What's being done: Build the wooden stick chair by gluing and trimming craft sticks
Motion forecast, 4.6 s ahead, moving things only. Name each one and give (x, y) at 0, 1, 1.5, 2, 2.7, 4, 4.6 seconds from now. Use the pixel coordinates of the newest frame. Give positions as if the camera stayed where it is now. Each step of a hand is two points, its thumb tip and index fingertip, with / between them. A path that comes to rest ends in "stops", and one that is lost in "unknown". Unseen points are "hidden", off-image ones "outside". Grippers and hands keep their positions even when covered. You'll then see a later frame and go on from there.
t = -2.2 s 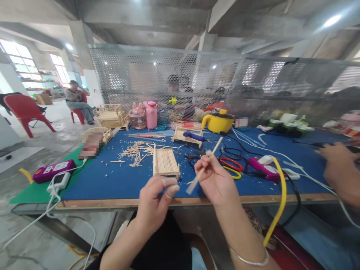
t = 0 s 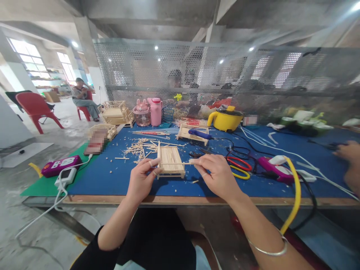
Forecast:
right hand: (196, 164)/(190, 164) (195, 163)/(190, 163) (191, 164)/(186, 162) (187, 163)/(183, 163) (186, 163)/(182, 164) (185, 164)/(181, 164) (190, 162)/(183, 162)

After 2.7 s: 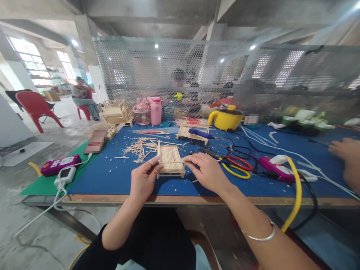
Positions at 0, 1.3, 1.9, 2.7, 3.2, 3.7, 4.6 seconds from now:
thin wooden craft stick: (178, 163) (177, 162) (178, 161) (202, 169) (184, 166) (182, 158) (195, 158)
blue-handled cutting pliers: (197, 156) (197, 156) (197, 156) (197, 156) (197, 156) (248, 143) (254, 191)
left hand: (160, 165)/(160, 158) (161, 165)/(162, 160) (161, 166)/(159, 157) (179, 176)/(174, 185) (169, 176)/(168, 188) (172, 180)/(175, 191) (188, 177)/(189, 194)
right hand: (186, 163)/(182, 163) (185, 163)/(181, 164) (190, 162)/(183, 161) (191, 178)/(182, 168) (207, 164)/(213, 167) (261, 168)/(251, 175) (238, 206)/(229, 171)

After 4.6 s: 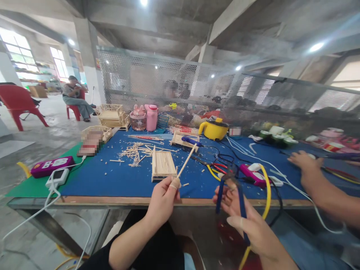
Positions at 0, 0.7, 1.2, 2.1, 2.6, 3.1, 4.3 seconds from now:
thin wooden craft stick: (186, 162) (201, 173) (200, 169) (170, 182) (164, 165) stops
blue-handled cutting pliers: (232, 189) (203, 200) (199, 197) (189, 164) hidden hidden hidden
left hand: (180, 178)/(180, 193) (186, 186)/(182, 199) (191, 180)/(186, 195) (168, 185)/(166, 163) (152, 168)/(155, 159) (157, 168)/(157, 161) (156, 169)/(158, 164)
right hand: (220, 203)/(214, 174) (216, 220)/(194, 185) (208, 211)/(196, 183) (180, 183)/(175, 176) (176, 165)/(173, 166) (174, 167)/(172, 168) (178, 165)/(175, 166)

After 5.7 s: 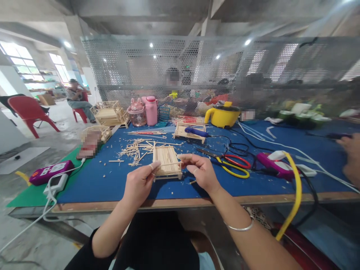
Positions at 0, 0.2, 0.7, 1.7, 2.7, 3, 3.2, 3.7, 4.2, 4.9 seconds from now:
right hand: (186, 166)/(177, 159) (179, 165)/(177, 163) (180, 166)/(177, 163) (181, 162)/(178, 162) (187, 161)/(179, 161) (181, 165)/(179, 165) (180, 168)/(178, 167) (180, 168)/(178, 159) (180, 168)/(178, 161) (181, 164)/(178, 165)

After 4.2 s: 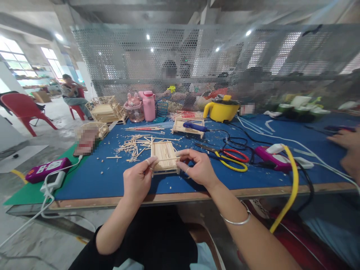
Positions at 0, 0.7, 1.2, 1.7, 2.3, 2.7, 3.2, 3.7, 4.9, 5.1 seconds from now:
red and yellow scissors: (225, 157) (225, 157) (225, 157) (225, 157) (225, 157) (225, 157) (225, 157) (225, 157) (235, 159) (232, 156)
right hand: (178, 163)/(176, 156) (179, 159)/(176, 160) (179, 159)/(176, 160) (179, 159)/(176, 160) (181, 162)/(176, 160) (190, 159)/(184, 146) (202, 138)/(196, 134) (202, 161)/(206, 153) (219, 152)/(224, 158) (219, 152)/(223, 154)

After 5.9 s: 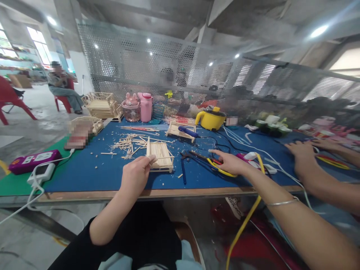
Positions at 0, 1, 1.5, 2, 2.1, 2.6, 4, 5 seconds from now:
thin wooden craft stick: (163, 157) (164, 158) (165, 154) (181, 175) (188, 182) (183, 179) (172, 183) (174, 182)
red and yellow scissors: (215, 162) (237, 145) (230, 166) hidden hidden hidden (213, 180) (212, 182)
left hand: (150, 161)/(156, 157) (152, 160)/(156, 158) (154, 158)/(155, 155) (178, 182)/(178, 193) (183, 189)/(182, 200) (186, 178)/(189, 190) (174, 184)/(184, 176) (175, 182)/(184, 187)
right hand: (216, 165)/(209, 151) (223, 146)/(221, 138) (217, 162)/(207, 156) (203, 183)/(195, 173) (200, 177)/(197, 168) (187, 174)/(188, 163) (180, 212)/(181, 170) (184, 222)/(181, 175)

